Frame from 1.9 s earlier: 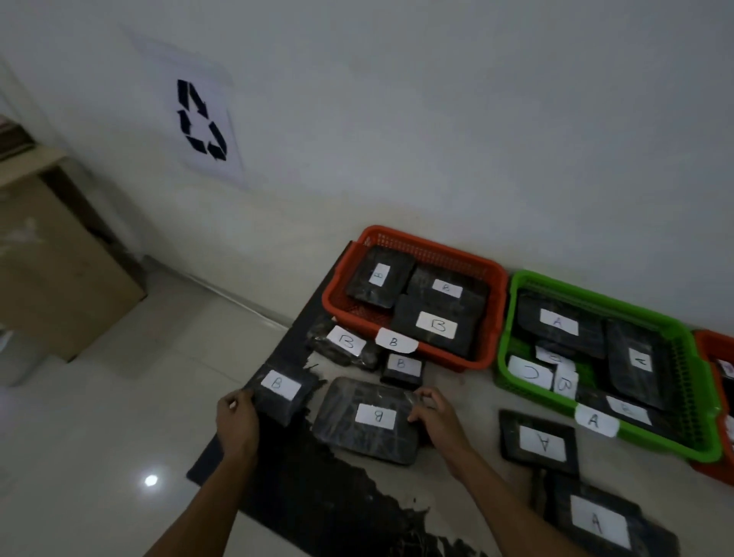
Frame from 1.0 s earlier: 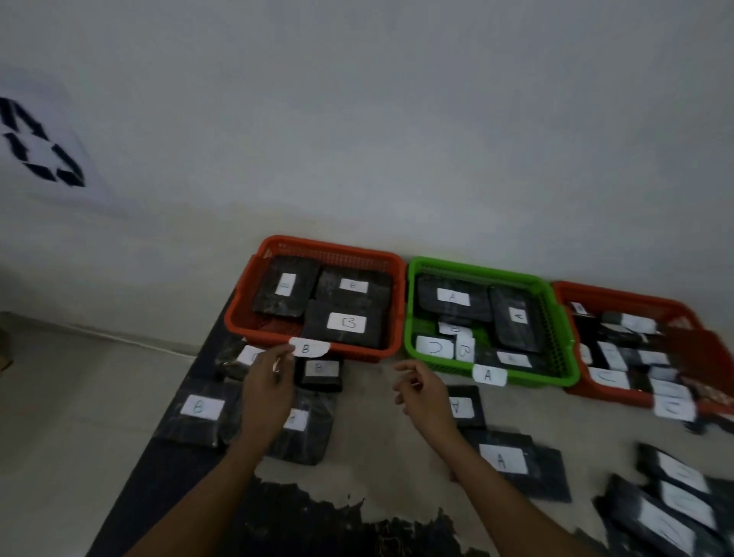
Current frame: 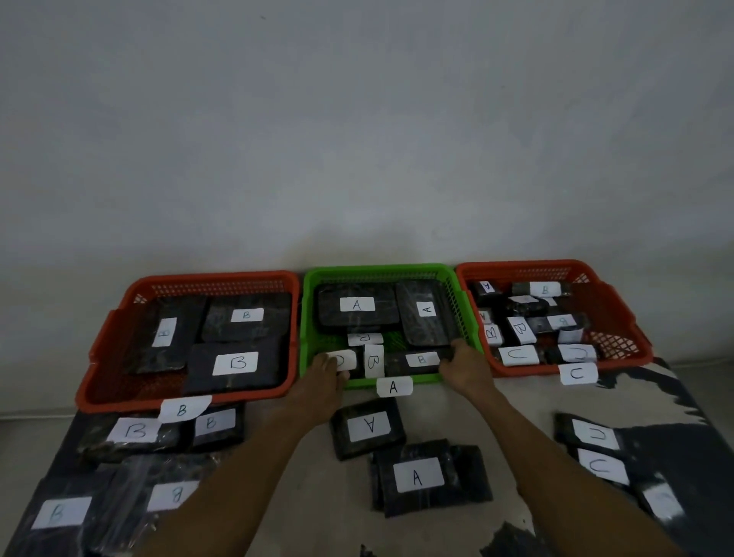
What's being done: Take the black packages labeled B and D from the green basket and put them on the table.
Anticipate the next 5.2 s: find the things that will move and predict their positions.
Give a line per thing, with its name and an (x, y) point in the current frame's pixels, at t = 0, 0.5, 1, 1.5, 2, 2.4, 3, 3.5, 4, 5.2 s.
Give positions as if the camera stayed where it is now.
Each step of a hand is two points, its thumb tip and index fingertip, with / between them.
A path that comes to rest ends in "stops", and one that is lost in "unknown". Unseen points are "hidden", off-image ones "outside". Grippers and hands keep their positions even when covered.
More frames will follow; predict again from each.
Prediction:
long flat black package labeled B: (417, 361) (403, 362) (412, 297) (339, 324) (284, 324) (245, 366) (104, 495) (164, 447) (169, 437) (160, 436)
small black package labeled B: (374, 361) (374, 361) (374, 361) (374, 361) (371, 368) (337, 336) (240, 442) (268, 410) (252, 418) (255, 414)
small slim black package labeled B: (365, 339) (365, 339) (365, 339) (365, 339) (365, 339) (365, 339) (365, 339) (365, 339) (365, 339) (350, 351)
left hand: (342, 374)/(335, 359) (345, 377)/(329, 349) (340, 342)/(343, 345) (302, 325)/(300, 327) (246, 339)/(245, 340) (198, 374)/(206, 366) (20, 526)/(42, 513) (107, 458)/(98, 466) (121, 433)/(110, 432) (329, 351)/(328, 337)
right hand: (446, 362)/(449, 353) (412, 361)/(444, 340) (434, 313)/(436, 311) (394, 310)/(383, 316) (370, 353)/(377, 347) (350, 321)/(356, 319) (255, 433)/(249, 425) (271, 426)/(285, 403) (274, 413)/(262, 414) (362, 343)/(375, 341)

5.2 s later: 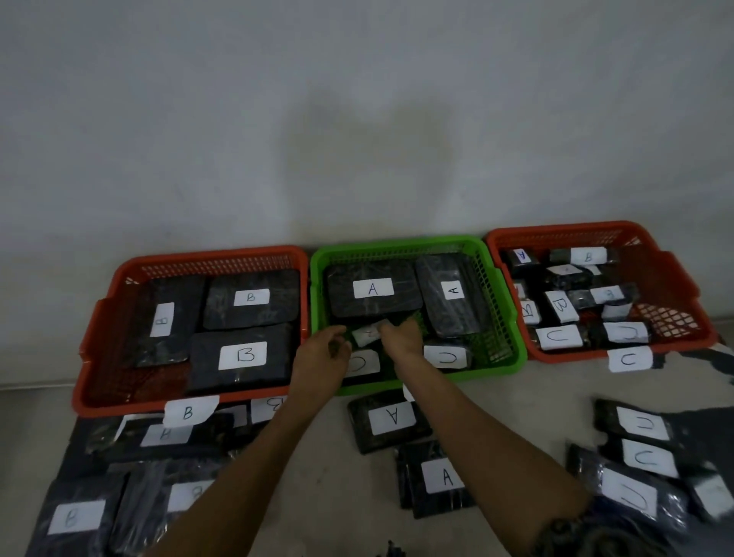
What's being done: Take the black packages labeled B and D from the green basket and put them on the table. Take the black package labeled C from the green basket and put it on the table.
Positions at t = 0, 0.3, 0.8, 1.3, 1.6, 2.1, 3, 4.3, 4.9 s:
small slim black package labeled B: (367, 334) (352, 331) (366, 320) (334, 378) (285, 450) (274, 477) hidden hidden hidden
small black package labeled C: (362, 363) (362, 363) (362, 363) (362, 363) (362, 363) (362, 363) (362, 363) (382, 348) (437, 332)
oblong black package labeled C: (445, 357) (445, 357) (445, 357) (445, 357) (445, 357) (445, 357) (445, 357) (432, 363) (477, 354)
left hand: (346, 342)/(343, 324) (343, 345)/(345, 328) (345, 340)/(340, 325) (319, 372)/(323, 373) (280, 443)/(284, 436) (208, 503)/(213, 489) (366, 391)/(378, 377) (392, 355)/(380, 336) (459, 340)/(427, 303)
right hand: (381, 326)/(395, 321) (359, 326)/(362, 327) (386, 312)/(390, 316) (362, 349)/(356, 353) (296, 436)/(294, 430) (286, 488)/(290, 470) (414, 390)/(405, 395) (438, 360)/(458, 348) (495, 341)/(508, 335)

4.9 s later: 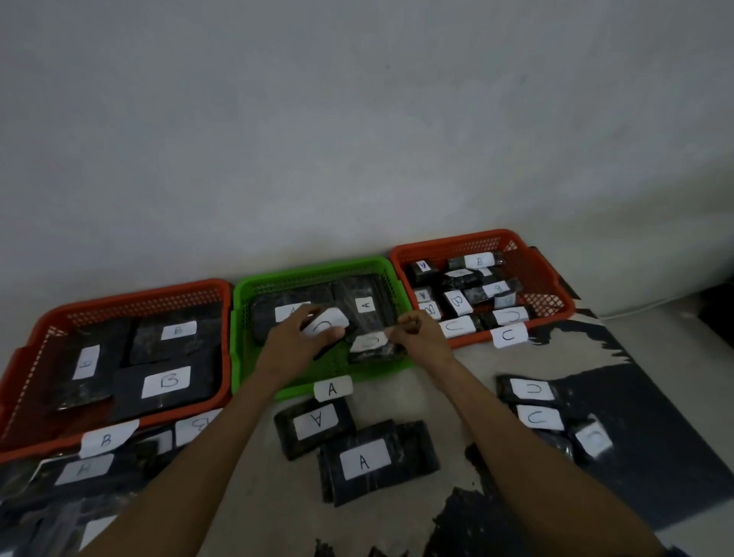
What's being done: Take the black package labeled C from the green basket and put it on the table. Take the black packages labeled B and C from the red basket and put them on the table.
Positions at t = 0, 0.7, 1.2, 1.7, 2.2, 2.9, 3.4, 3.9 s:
small black package labeled C: (327, 325) (513, 377) (480, 390) (498, 391) stops
oblong black package labeled C: (374, 345) (568, 361) (557, 364) (544, 365) stops
tiny black package labeled B: (430, 310) (430, 310) (430, 310) (430, 310) (430, 310) (430, 310) (443, 309) (451, 284)
small boxy black package labeled B: (458, 302) (458, 302) (458, 302) (458, 302) (458, 302) (458, 302) (454, 303) (475, 281)
left hand: (342, 327)/(323, 305) (532, 370)/(524, 357) (481, 396)/(471, 376) (491, 374)/(488, 356) (484, 315)/(486, 307) (452, 309)/(426, 294) (450, 311)/(439, 301) (454, 281)/(445, 273)
right hand: (385, 330)/(397, 324) (585, 343)/(581, 337) (581, 356)/(571, 350) (561, 349)/(550, 349) (538, 302)/(531, 303) (468, 301)/(475, 300) (451, 308)/(463, 298) (477, 282)/(479, 281)

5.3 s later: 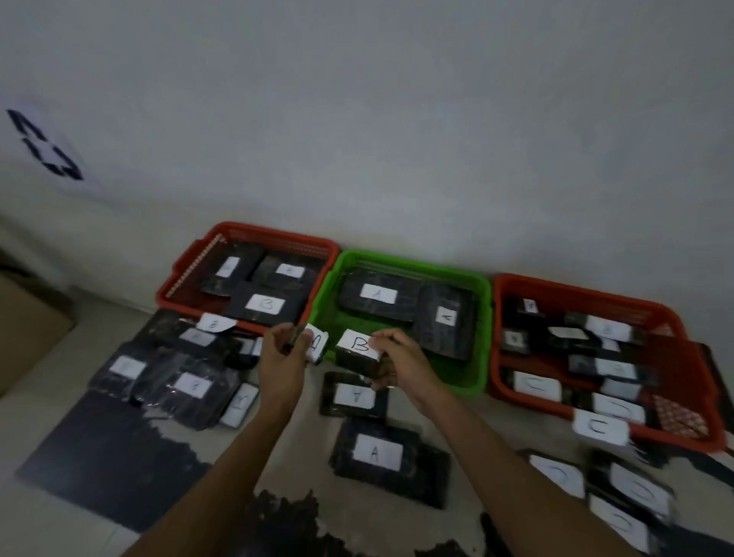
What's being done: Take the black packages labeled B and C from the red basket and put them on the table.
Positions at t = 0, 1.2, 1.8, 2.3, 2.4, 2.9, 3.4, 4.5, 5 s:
tiny black package labeled B: (311, 342) (142, 427) stops
small boxy black package labeled B: (360, 350) (254, 378) stops
tiny wrapped package labeled B: (620, 389) (620, 389) (620, 389) (620, 389) (620, 389) (620, 389) (607, 385) (546, 369) (539, 366)
narrow oblong black package labeled B: (610, 369) (610, 369) (610, 369) (610, 369) (610, 369) (610, 369) (610, 369) (596, 375) (607, 375)
left hand: (307, 331)/(296, 328) (129, 425)/(126, 417) (267, 343)/(270, 334) (484, 363)/(494, 357) (510, 371)/(521, 366) (545, 380)/(550, 374) (549, 374)/(557, 364) (563, 368)/(552, 362) (549, 365)/(541, 358)
right hand: (368, 345)/(368, 344) (251, 385)/(275, 370) (323, 344)/(327, 332) (526, 393)/(530, 378) (559, 402)/(563, 388) (634, 394)/(632, 383) (608, 384)/(624, 385) (626, 399)/(622, 368) (627, 401)/(632, 376)

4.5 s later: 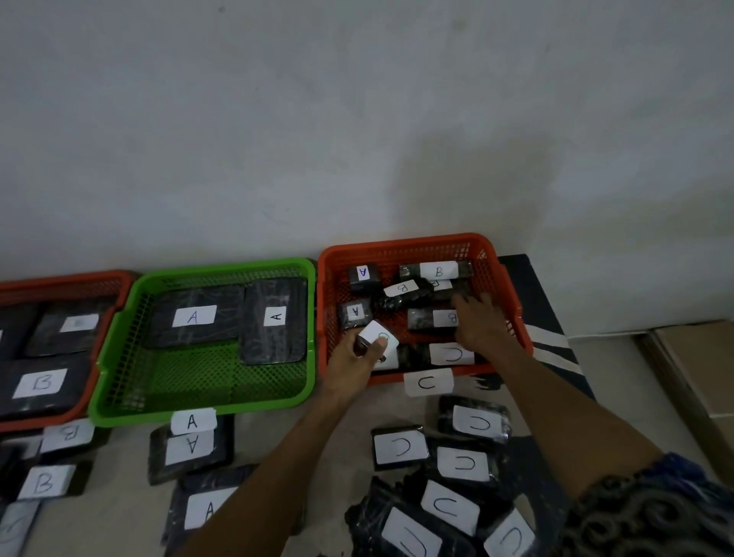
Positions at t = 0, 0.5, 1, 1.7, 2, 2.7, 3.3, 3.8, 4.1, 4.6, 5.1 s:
tiny wrapped package labeled B: (375, 340) (361, 344) (105, 462) outside outside stops
narrow oblong black package labeled B: (437, 319) (425, 328) (133, 435) (61, 541) (58, 546) outside stops
rounded glossy black package labeled B: (403, 294) (403, 294) (403, 294) (403, 294) (403, 294) (403, 294) (403, 294) (403, 294) (403, 304) (401, 310) (383, 326)
left hand: (383, 338)/(377, 333) (363, 343)/(359, 336) (91, 469)/(99, 464) outside outside outside (277, 411)/(283, 398) (352, 340)/(357, 328) (353, 347)/(356, 341) (378, 315)/(355, 304) (370, 319)/(355, 305)
right hand: (461, 335)/(454, 306) (444, 349)/(442, 324) (145, 470)/(160, 434) outside/(95, 511) outside/(92, 526) (59, 548)/(68, 528) (304, 419)/(296, 407) (441, 324)/(441, 312) (422, 294)/(436, 272) (416, 297)/(417, 292) (438, 280)/(432, 275)

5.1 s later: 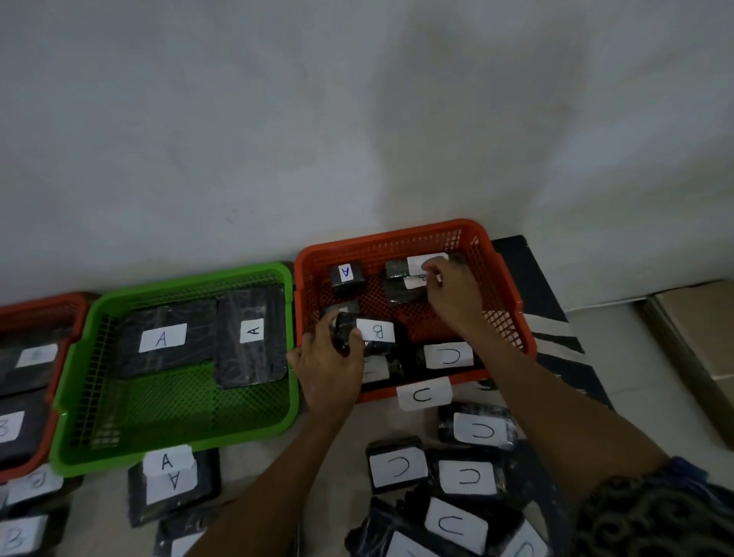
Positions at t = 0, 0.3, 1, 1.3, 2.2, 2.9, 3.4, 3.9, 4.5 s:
rounded glossy black package labeled B: (370, 333) (362, 323) (361, 320) (361, 320) (116, 467) outside outside outside outside
long thin black package labeled B: (421, 264) (420, 266) (418, 299) (417, 311) (225, 371) outside outside outside outside
wide glossy black package labeled B: (411, 286) (411, 286) (408, 284) (416, 290) (178, 404) outside outside outside outside
left hand: (354, 329)/(337, 314) (349, 325)/(320, 305) (344, 323)/(325, 314) (344, 323)/(327, 312) (60, 489)/(66, 465) outside outside outside outside
right hand: (428, 275)/(421, 270) (438, 285)/(444, 246) (427, 319)/(437, 290) (425, 320)/(438, 281) (221, 408)/(216, 369) outside outside outside outside

